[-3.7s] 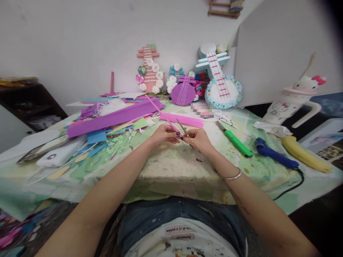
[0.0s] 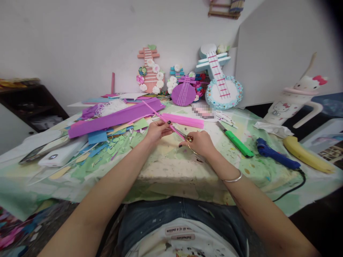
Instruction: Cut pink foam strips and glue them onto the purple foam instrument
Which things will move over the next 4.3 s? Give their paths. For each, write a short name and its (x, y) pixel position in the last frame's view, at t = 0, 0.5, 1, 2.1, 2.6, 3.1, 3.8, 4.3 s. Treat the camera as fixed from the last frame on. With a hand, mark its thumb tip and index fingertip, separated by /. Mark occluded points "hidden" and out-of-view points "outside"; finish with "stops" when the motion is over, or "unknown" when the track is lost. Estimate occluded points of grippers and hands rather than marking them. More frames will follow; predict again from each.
thin pink foam strip: (162, 118) (162, 118) (163, 118) (165, 119) (166, 118) (167, 118) (170, 121) (170, 122)
right hand: (179, 141)/(188, 141) (179, 141)/(189, 141) (178, 142)/(189, 142) (178, 143)/(187, 142) (184, 141)/(178, 132) (184, 139)/(180, 133) (184, 139)/(184, 139) (185, 139)/(183, 138)

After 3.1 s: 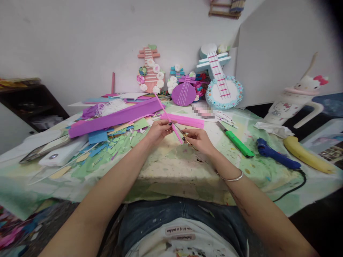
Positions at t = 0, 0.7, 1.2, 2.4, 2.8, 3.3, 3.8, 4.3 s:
thin pink foam strip: (168, 118) (170, 120) (171, 122) (174, 124) stops
left hand: (174, 126)/(175, 122) (175, 128)/(177, 124) (174, 128)/(175, 125) (177, 130)/(179, 127) (177, 130)/(178, 127) (178, 132)/(179, 130) stops
right hand: (184, 139)/(180, 133) (185, 139)/(184, 139) (185, 139)/(184, 137) (186, 136)/(186, 138) (185, 139)/(185, 134) stops

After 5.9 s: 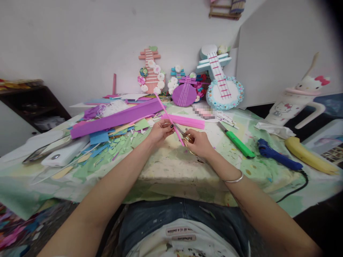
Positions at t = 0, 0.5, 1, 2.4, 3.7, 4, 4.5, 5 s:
thin pink foam strip: (170, 120) (169, 120) (171, 120) (158, 116) (157, 113) (158, 113) (158, 113) (155, 111)
left hand: (174, 128)/(172, 123) (175, 128)/(172, 124) (175, 128)/(173, 124) (165, 118)/(161, 117) (173, 122)/(171, 122) stops

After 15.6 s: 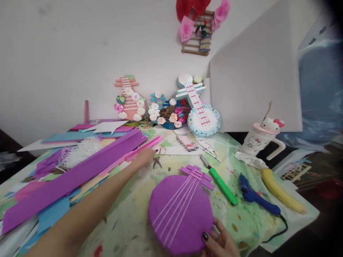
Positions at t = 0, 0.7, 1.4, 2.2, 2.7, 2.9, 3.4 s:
thin pink foam strip: hidden hidden (205, 194) (196, 197) (195, 197) (196, 197) (197, 202)
purple foam instrument: hidden (172, 205) (170, 206) (166, 207) (166, 198) stops

